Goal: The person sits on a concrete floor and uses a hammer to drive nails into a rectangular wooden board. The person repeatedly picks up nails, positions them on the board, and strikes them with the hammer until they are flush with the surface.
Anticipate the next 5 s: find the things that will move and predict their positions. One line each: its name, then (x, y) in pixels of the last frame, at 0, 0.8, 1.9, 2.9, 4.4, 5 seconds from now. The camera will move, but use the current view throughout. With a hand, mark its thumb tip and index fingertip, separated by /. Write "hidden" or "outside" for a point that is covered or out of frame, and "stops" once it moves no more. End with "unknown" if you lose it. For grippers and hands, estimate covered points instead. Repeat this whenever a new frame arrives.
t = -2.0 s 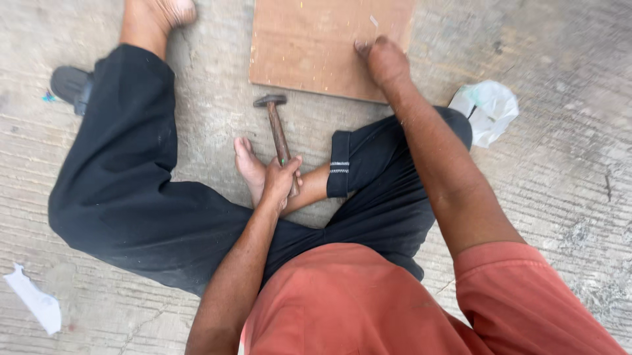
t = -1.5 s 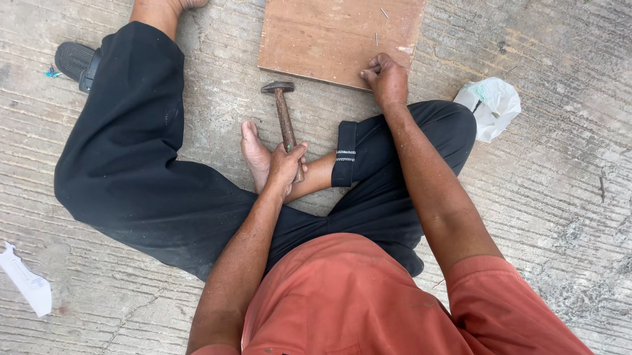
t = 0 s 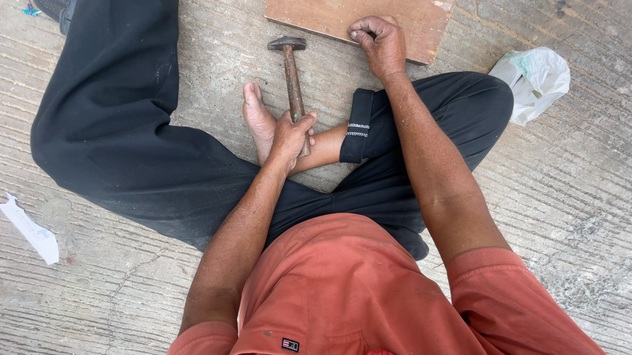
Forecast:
hammer with wooden handle: (293, 85) (329, 69) (329, 58) (315, 68) (319, 75) (301, 64)
left hand: (316, 111)/(310, 114) (327, 118)/(309, 96) (317, 124)/(301, 96) (311, 116)/(293, 98) (311, 114)/(297, 91) (309, 103)/(296, 91)
right hand: (351, 29)/(350, 26) (345, 39)/(351, 2) (358, 45)/outside (361, 37)/outside (363, 34)/outside (410, 15)/(406, 7)

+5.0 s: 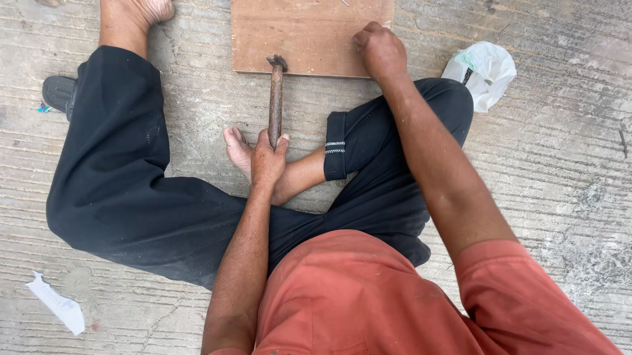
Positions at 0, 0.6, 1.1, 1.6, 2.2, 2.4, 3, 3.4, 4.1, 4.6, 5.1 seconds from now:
hammer with wooden handle: (275, 103) (278, 103) (276, 103) (276, 105) (277, 107) (277, 106) (320, 104) (324, 100) (327, 93) (317, 91) (326, 101)
small metal nail: hidden hidden (360, 59) (344, 66) (344, 70) (343, 72) hidden hidden hidden hidden hidden
left hand: (289, 134)/(276, 126) (293, 138)/(274, 130) (293, 139)/(286, 138) (294, 140)/(287, 140) (294, 141)/(286, 140) (293, 143)/(284, 143) (316, 148)/(307, 136) (319, 138)/(308, 125) (317, 141)/(308, 122) (310, 137)/(302, 119) (313, 140)/(302, 127)
right hand: (360, 42)/(354, 37) (362, 50)/(364, 44) (358, 64)/(357, 50) (342, 65)/(342, 60) (343, 66)/(343, 64) (342, 69)/(341, 66) (341, 74)/(340, 45) (341, 74)/(340, 44) (361, 77)/(351, 50) stops

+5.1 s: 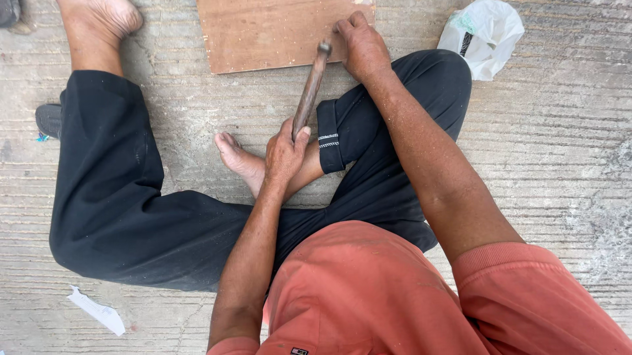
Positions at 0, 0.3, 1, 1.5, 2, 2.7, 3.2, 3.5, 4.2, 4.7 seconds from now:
hammer with wooden handle: (311, 91) (309, 94) (308, 86) (306, 92) (281, 95) (280, 96) (259, 56) (259, 56) (259, 56) (265, 88)
left hand: (307, 131)/(294, 119) (305, 134)/(295, 125) (304, 130)/(292, 121) (303, 130)/(290, 122) (288, 124)/(286, 131) (296, 123)/(291, 128) (293, 42)/(285, 25) (313, 13)/outside (296, 79)/(285, 49) (270, 126)/(255, 105)
right hand: (348, 54)/(336, 26) (349, 58)/(337, 28) (350, 54)/(337, 27) (344, 50)/(335, 26) (473, 40)/(470, 38) (470, 45)/(472, 40) (460, 54)/(464, 49) (463, 56)/(463, 53) (471, 57)/(468, 47) (466, 60)/(464, 54)

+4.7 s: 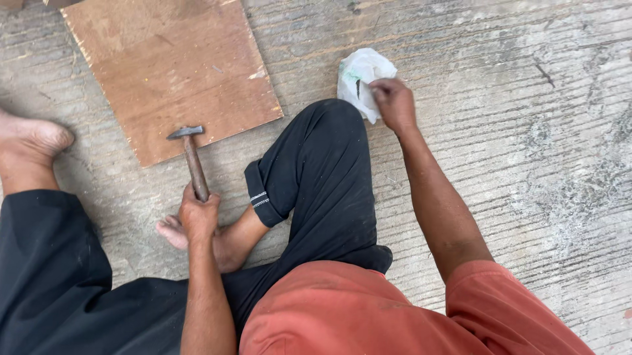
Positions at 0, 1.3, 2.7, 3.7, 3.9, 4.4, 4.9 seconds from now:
hammer with wooden handle: (195, 167) (196, 176) (200, 174) (254, 156) (252, 154) (257, 153) (250, 153)
small metal nail: (367, 86) hidden (271, 114) (271, 113) hidden hidden hidden
left hand: (215, 194)/(197, 179) (216, 192)/(218, 186) (215, 190)/(225, 179) (273, 192)/(261, 180) (269, 188)/(261, 176) (272, 192)/(262, 181) (267, 193)/(255, 180)
right hand: (373, 91)/(369, 87) (296, 74)/(293, 70) (272, 116)/(267, 111) (272, 116)/(268, 111) (274, 116)/(269, 111) (275, 114)/(269, 109) (269, 104)/(262, 91)

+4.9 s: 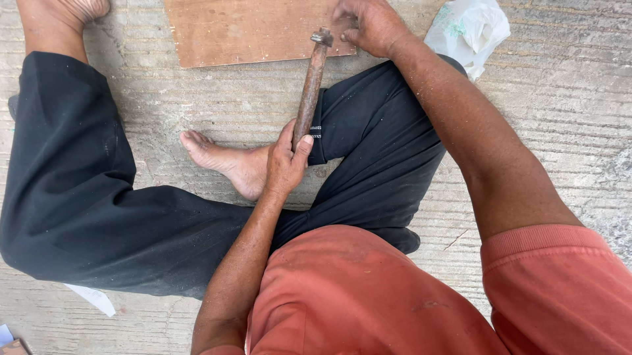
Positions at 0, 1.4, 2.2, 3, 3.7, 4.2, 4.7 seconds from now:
hammer with wooden handle: (310, 89) (315, 90) (311, 84) (298, 122) (305, 136) (305, 137) (298, 130)
left hand: (309, 139)/(298, 120) (305, 138)/(294, 119) (302, 124)/(289, 100) (312, 150)/(301, 146) (321, 158)/(306, 162) (322, 158)/(306, 162) (301, 126)/(290, 129)
right hand: (339, 35)/(335, 16) (342, 34)/(354, 2) (341, 31)/outside outside outside unknown

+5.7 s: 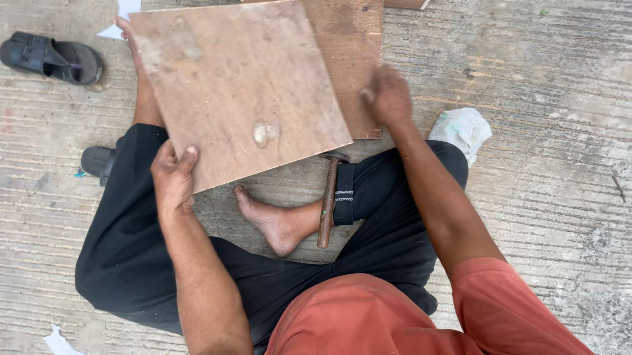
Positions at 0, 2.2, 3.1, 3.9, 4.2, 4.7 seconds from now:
pale plywood sheet with a whitish spot: (237, 91) (327, 104) (315, 101) (306, 108) (310, 120) (302, 76)
right hand: (362, 93)/(378, 68) (378, 135)/(383, 106) (376, 133)/(382, 105) (379, 125)/(389, 128) (381, 128)/(391, 130) (365, 141)/(376, 90)

